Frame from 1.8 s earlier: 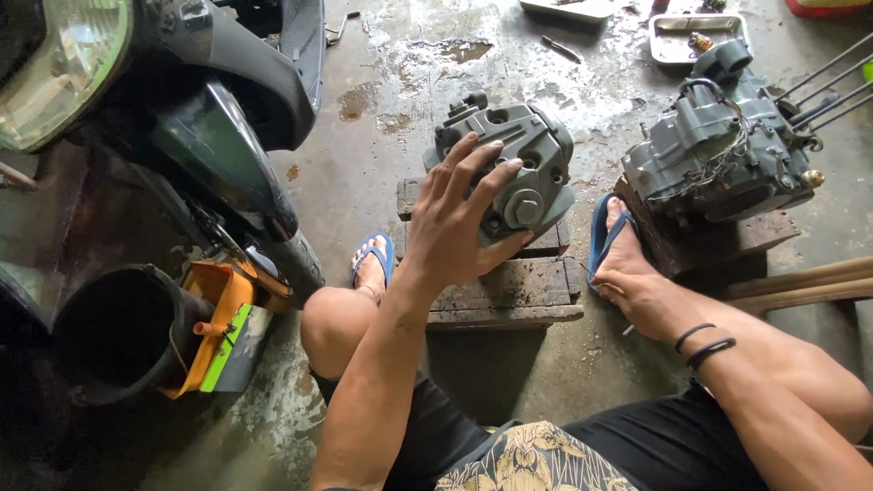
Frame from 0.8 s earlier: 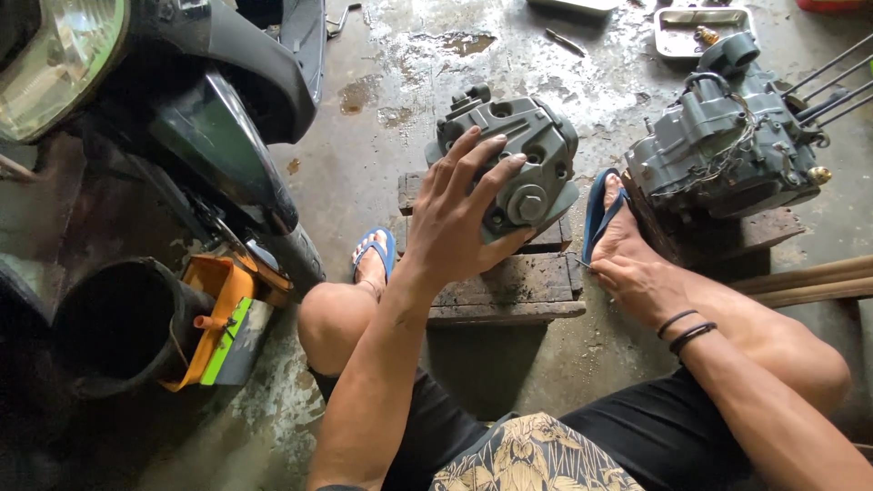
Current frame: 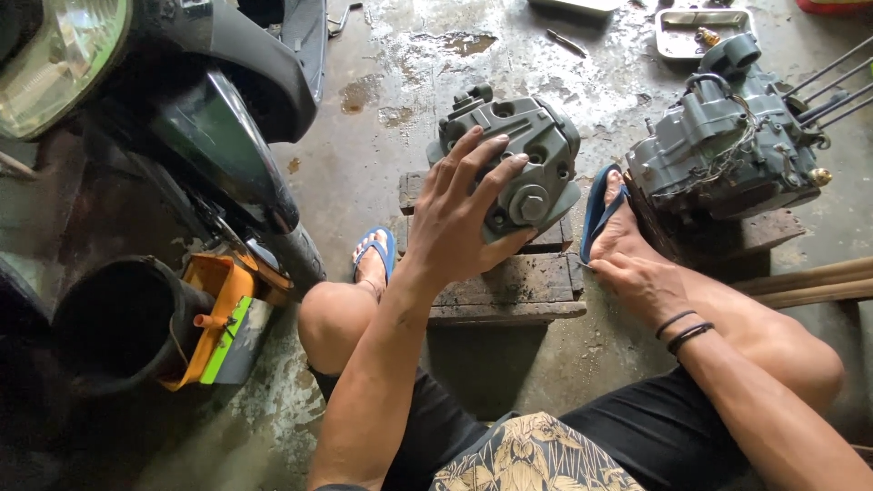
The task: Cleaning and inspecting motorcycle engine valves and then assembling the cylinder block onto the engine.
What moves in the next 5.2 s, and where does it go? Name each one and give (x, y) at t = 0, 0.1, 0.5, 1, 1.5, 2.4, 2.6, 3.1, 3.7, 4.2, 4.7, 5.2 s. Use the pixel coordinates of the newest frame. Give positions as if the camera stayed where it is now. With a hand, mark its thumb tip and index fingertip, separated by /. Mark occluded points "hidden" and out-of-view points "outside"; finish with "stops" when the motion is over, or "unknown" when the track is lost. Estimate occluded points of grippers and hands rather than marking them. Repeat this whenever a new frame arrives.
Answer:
gray finned cylinder head and block: (516, 168) (516, 169) (517, 170) (506, 175) (506, 175) (500, 163) (500, 156) (503, 160) (496, 160) (500, 152) (508, 148) (507, 155)
metal T-handle tool: (622, 282) (627, 284) (630, 259) (635, 221) (635, 222) (616, 177) (602, 132) (603, 133) (655, 141) (671, 120) (652, 201) (655, 241)
left hand: (534, 231)/(525, 158) (537, 233)/(525, 159) (528, 224)/(508, 146) (436, 159)/(426, 154) (456, 180)/(440, 136) (473, 157)/(430, 123) (465, 166)/(421, 129) (471, 178)/(422, 144) (470, 192)/(422, 136) (482, 176)/(438, 118) (489, 181)/(458, 108) (494, 207)/(450, 111)
right hand: (600, 275)/(597, 266) (601, 277)/(601, 270) (610, 263)/(602, 248) (638, 215)/(633, 194) (635, 194)/(635, 171) (575, 159)/(564, 134) (557, 115)/(548, 104) (565, 120)/(549, 106) (626, 105)/(601, 126) (643, 100)/(639, 110) (613, 199)/(619, 196) (594, 226)/(600, 227)

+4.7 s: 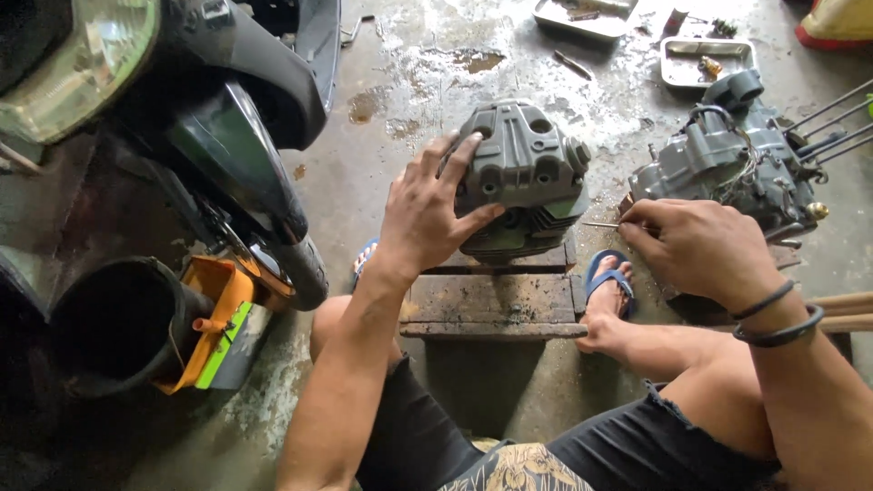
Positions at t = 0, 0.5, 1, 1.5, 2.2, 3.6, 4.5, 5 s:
metal T-handle tool: (657, 233) (658, 271) (649, 239) (654, 235) (655, 237) (659, 239) stops
left hand: (500, 207)/(473, 135) (503, 231)/(466, 137) (499, 230)/(466, 140) stops
right hand: (620, 230)/(625, 226) (599, 254)/(604, 254) (585, 230)/(579, 227) (581, 238)/(589, 245) (580, 241)/(576, 239) (585, 235)/(582, 241) (589, 236)/(590, 248) (592, 236)/(590, 252)

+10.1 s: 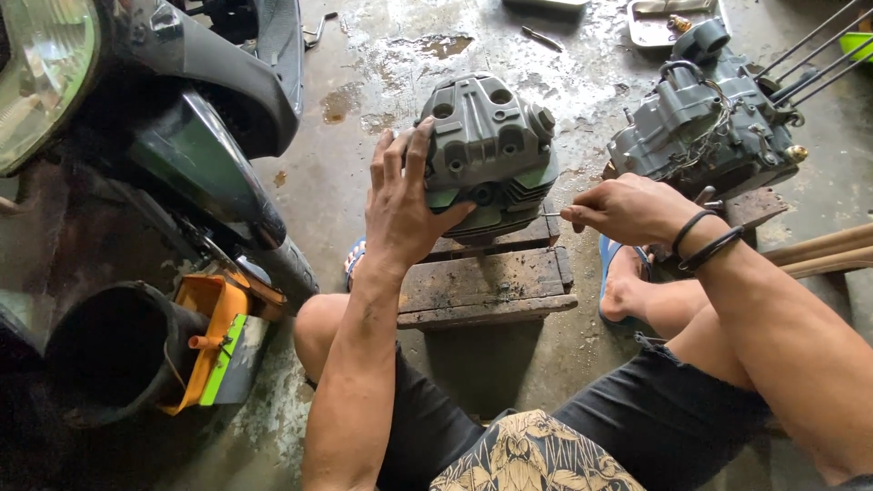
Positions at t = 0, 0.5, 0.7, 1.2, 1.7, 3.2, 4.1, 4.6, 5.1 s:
metal T-handle tool: (633, 209) (631, 211) (629, 214) (627, 231) (623, 237) (618, 278) stops
left hand: (470, 205)/(427, 119) (470, 206)/(427, 120) (471, 207)/(428, 120) (467, 223)/(429, 121) (475, 216)/(429, 123) stops
right hand: (566, 211)/(575, 236) (565, 216)/(577, 236) (562, 217)/(573, 240) (555, 231)/(565, 251) (554, 222)/(562, 249) (586, 257)/(582, 254) (587, 255)/(587, 250) (584, 262)/(583, 256) (586, 264)/(585, 263)

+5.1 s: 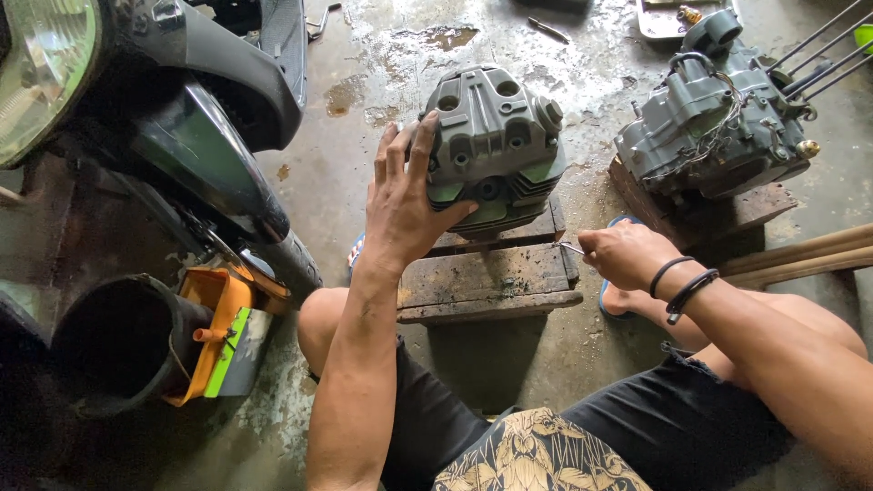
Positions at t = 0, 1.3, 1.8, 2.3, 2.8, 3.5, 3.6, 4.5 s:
metal T-handle tool: (625, 270) (639, 229) (636, 222) (641, 220) (636, 239) (635, 217) (634, 211) (625, 211)
left hand: (474, 208)/(432, 115) (459, 217)/(411, 123) (456, 214)/(414, 126) (457, 215)/(413, 124) (456, 219)/(412, 127) (497, 184)/(431, 108) stops
right hand: (590, 259)/(589, 257) (579, 217)/(584, 212) (582, 214)/(570, 206) (590, 214)/(580, 203) (582, 236)/(564, 229) (590, 198)/(581, 188) (589, 191)/(580, 181) (575, 200)/(561, 199)

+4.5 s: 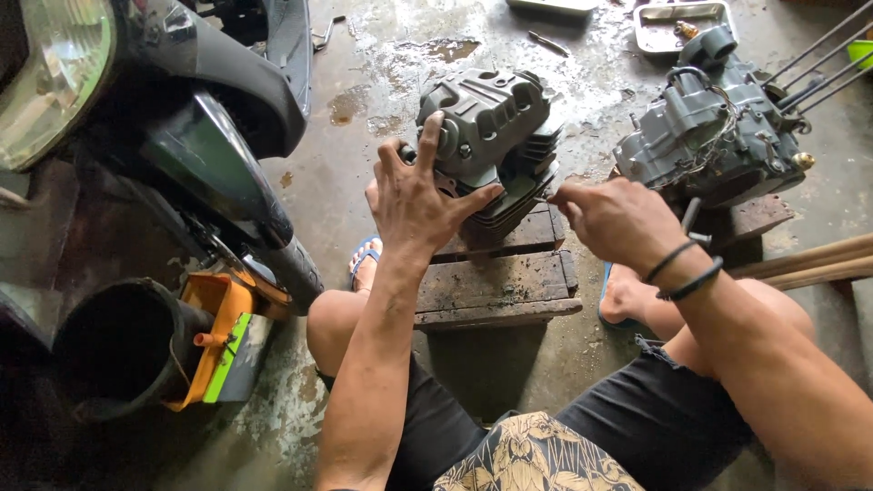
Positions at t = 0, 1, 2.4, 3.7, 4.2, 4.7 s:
right hand: (573, 207)/(560, 206) (579, 192)/(564, 187) (563, 206)/(552, 198) (561, 193)/(562, 193) (560, 188)/(559, 191) (579, 192)/(576, 188)

